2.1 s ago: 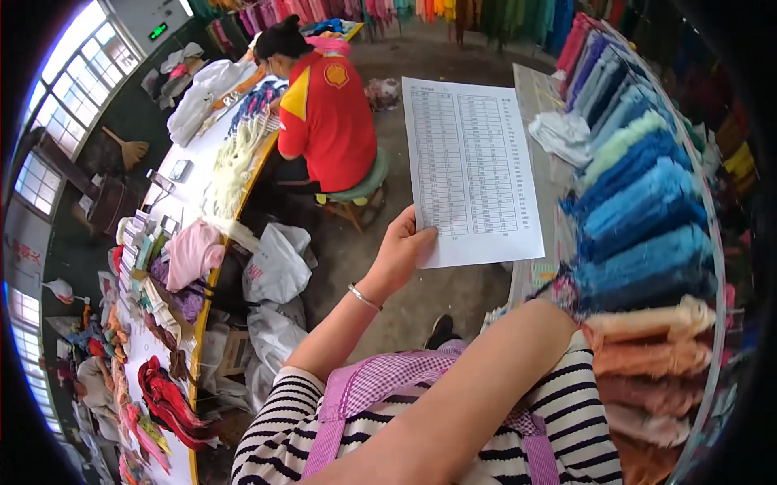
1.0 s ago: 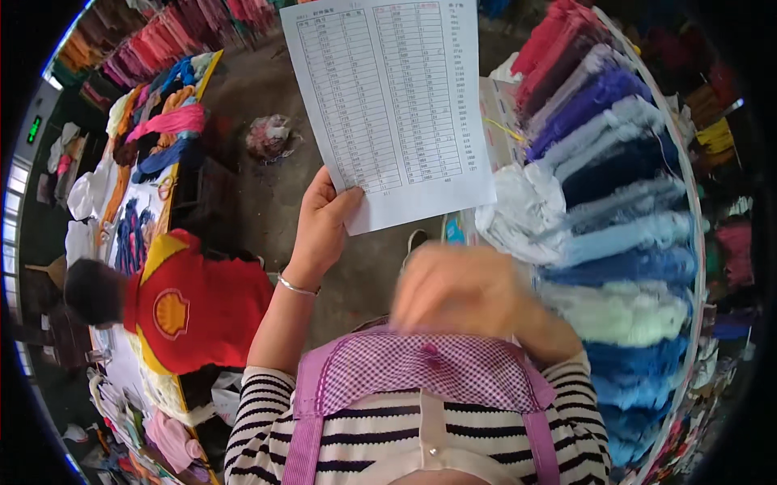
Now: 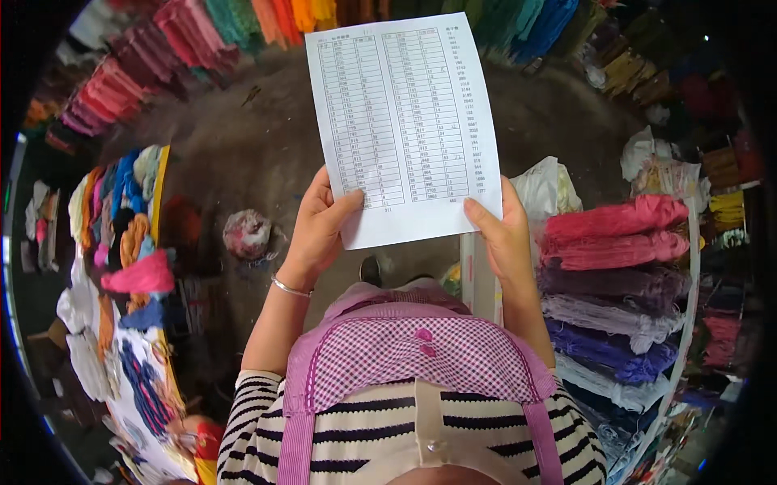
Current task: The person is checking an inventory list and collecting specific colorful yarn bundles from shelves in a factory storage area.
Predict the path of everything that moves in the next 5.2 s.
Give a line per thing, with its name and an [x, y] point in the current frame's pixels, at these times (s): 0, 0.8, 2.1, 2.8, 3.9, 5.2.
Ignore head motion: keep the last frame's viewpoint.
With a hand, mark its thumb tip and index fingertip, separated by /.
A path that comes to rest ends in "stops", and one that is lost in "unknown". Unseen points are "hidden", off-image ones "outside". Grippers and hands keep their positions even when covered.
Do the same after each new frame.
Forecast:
printed inventory sheet: [402, 130] [359, 7] outside [265, 19] [173, 35] [154, 38]
green yarn bundle: hidden outside outside outside [195, 5] hidden
turquoise yarn bundle: hidden hidden hidden outside outside [130, 38]
left hand: [360, 193]/[358, 162] [345, 37]/[341, 32] outside [281, 34]/[271, 35] [183, 45]/[175, 50] [156, 55]/[153, 54]
right hand: [473, 200]/[475, 176] [491, 34]/[488, 34] outside [366, 11]/[344, 21] outside [148, 73]/[146, 84]

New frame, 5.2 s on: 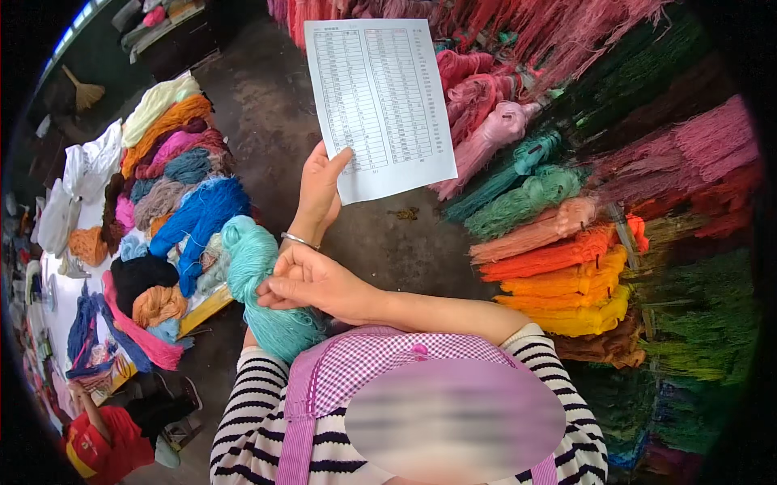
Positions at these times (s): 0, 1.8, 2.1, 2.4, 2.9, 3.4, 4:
printed inventory sheet: [379, 107] [557, 273] [569, 402] [535, 457] outside outside outside
green yarn bundle: hidden [411, 362] [481, 401] [515, 417] [546, 429] hidden hidden
turquoise yarn bundle: [267, 291] [445, 377] [521, 446] [554, 429] [575, 478] [591, 481] [606, 483]
left hand: [347, 151]/[349, 134] [503, 290]/[511, 271] [533, 390]/[542, 381] [521, 441]/[526, 444] outside outside outside
right hand: [277, 278]/[264, 273] [550, 347]/[557, 337] [559, 441]/[571, 440] [559, 455]/[575, 448] [557, 474]/[571, 472] outside outside

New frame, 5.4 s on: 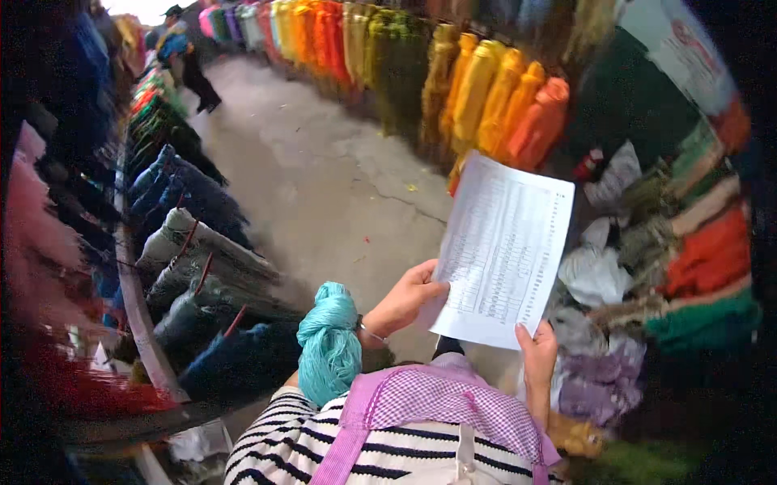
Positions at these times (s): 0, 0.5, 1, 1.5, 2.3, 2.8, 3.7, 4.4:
printed inventory sheet: [504, 251] [376, 124] [317, 78] [263, 77] [178, 104] [164, 119] [149, 128] [143, 149]
green yarn bundle: hidden [358, 242] [297, 142] [275, 108] [220, 104] [218, 89] [207, 96] hidden
turquoise yarn bundle: [329, 343] [305, 253] [261, 151] [241, 122] [209, 110] [220, 78] [212, 89] [200, 98]
pink yarn bundle: hidden hidden hidden hidden [174, 73] [162, 104] [170, 74] [179, 68]
left hand: [450, 286]/[457, 266] [360, 164]/[360, 149] [304, 98]/[304, 96] [260, 94]/[257, 95] [185, 110]/[180, 113] [182, 108]/[175, 118] [166, 121]/[161, 128] [164, 133]/[158, 144]
right hand: [521, 325]/[521, 316] [437, 144]/[433, 148] [363, 83]/[362, 86] [303, 70]/[305, 73] [222, 79]/[222, 81] [171, 114]/[172, 114] [178, 83]/[171, 89] [209, 84]/[204, 91]

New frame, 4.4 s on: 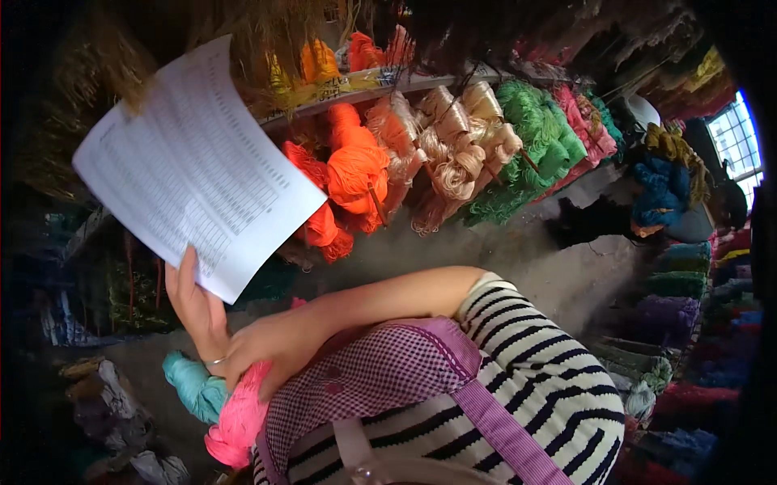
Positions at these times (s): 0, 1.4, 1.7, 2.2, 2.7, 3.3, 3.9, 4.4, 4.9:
printed inventory sheet: [198, 173] [168, 275] [162, 328] [157, 412] [141, 444] [106, 441] [69, 380] [58, 300] [66, 215]
turquoise yarn bundle: [195, 387] [188, 431] [218, 473] outside outside outside [93, 435] [66, 347] [57, 257]
pink yarn bundle: [243, 416] [202, 457] outside outside outside [104, 474] [70, 423] [41, 357] [49, 267]
left hand: [187, 253]/[183, 232] [169, 333]/[166, 314] [179, 381]/[174, 364] [184, 447]/[176, 436] [160, 468]/[155, 461] [121, 455]/[118, 453] [77, 397]/[77, 392] [61, 314]/[62, 310] [64, 234]/[66, 229]
right hand: [278, 408]/[239, 395] [273, 304]/[269, 301] [250, 322]/[249, 321] [190, 385]/[193, 384] [153, 405]/[157, 404] [128, 399]/[126, 394] [102, 368]/[102, 361] [59, 362]/[55, 362] [49, 260]/[50, 256]

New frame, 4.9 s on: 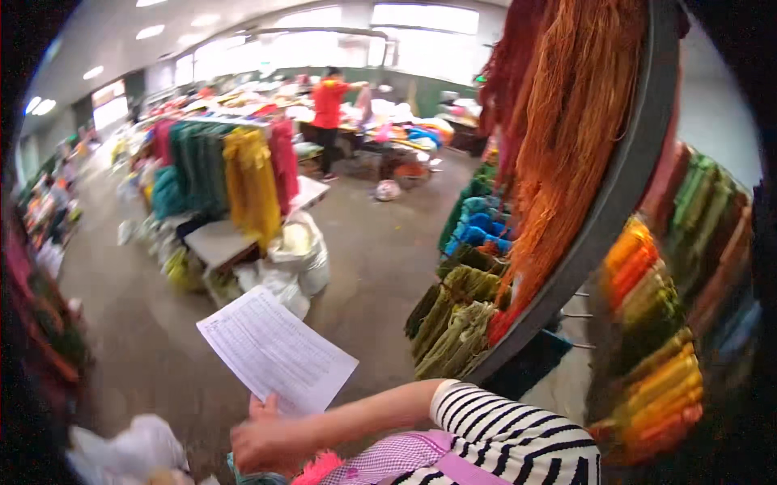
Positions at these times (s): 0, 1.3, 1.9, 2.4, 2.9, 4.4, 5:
printed inventory sheet: [278, 352] [408, 228] [390, 192] [383, 192] [367, 197] [105, 326] [71, 396]
turquoise yarn bundle: [253, 477] [316, 261] [295, 230] [294, 236] [289, 251] [139, 384] [102, 411]
pink yarn bundle: [318, 468] [346, 301] [292, 252] [294, 260] [285, 276] [157, 372] [112, 387]
rust orange yarn bundle: hidden [639, 106] [528, 132] [423, 167] [316, 212] [137, 357] [100, 395]
left hand: [280, 399]/[274, 389] [377, 245]/[382, 236] [363, 207]/[369, 203] [361, 207]/[366, 204] [335, 218]/[338, 215] [142, 340]/[119, 344] [93, 395]/[83, 405]
right hand: [272, 473]/[266, 465] [607, 25]/[629, 21] unknown

